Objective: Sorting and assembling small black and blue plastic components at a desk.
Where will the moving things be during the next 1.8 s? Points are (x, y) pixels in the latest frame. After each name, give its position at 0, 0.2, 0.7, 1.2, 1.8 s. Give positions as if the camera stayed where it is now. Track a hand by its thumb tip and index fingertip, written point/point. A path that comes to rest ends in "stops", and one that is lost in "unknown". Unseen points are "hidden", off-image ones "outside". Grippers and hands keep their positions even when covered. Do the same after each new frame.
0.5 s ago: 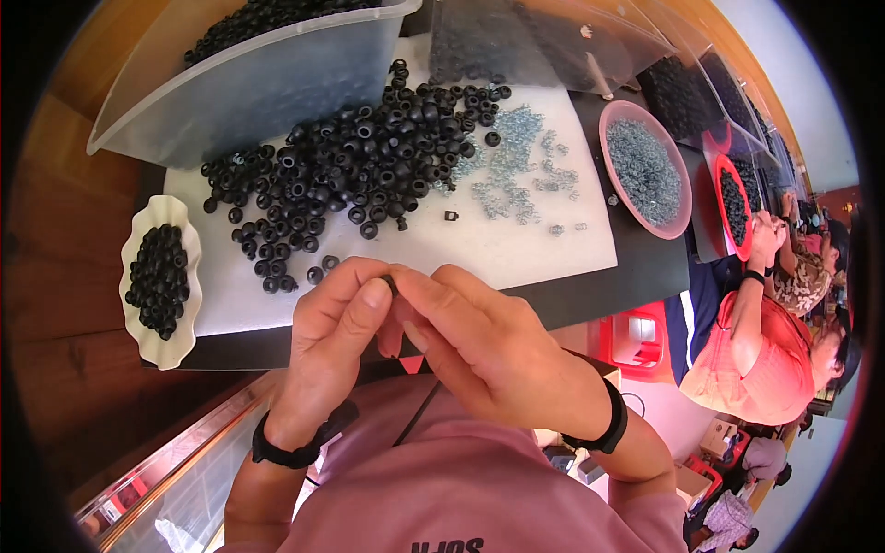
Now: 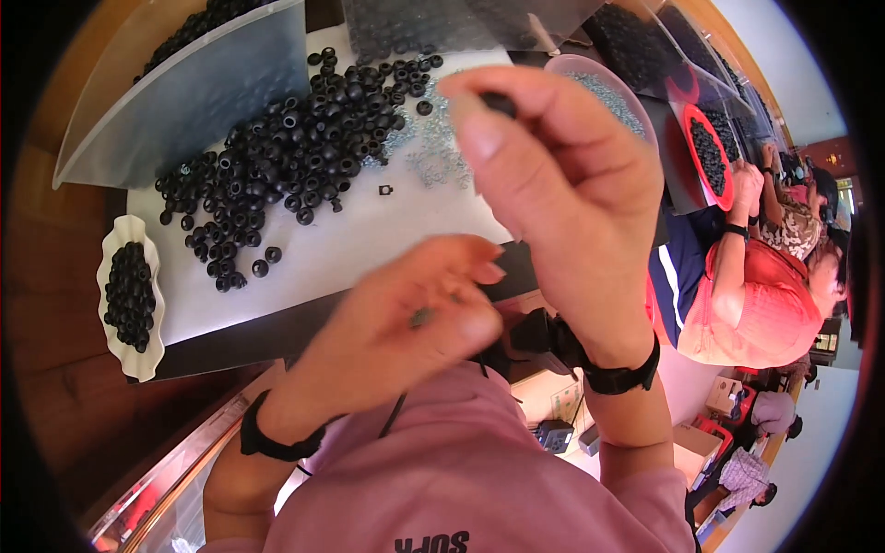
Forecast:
black plastic bead: (498, 105) (491, 102) (466, 93) (481, 117) (408, 203)
left hand: (487, 304)/(489, 252) (563, 383)/(580, 310) (561, 393)/(584, 360) (562, 417)/(572, 385) (457, 367)/(467, 325)
right hand: (449, 139)/(436, 92) (565, 53)/(532, 29) (479, 139)/(508, 116) (467, 149)/(495, 131) (410, 216)/(421, 201)

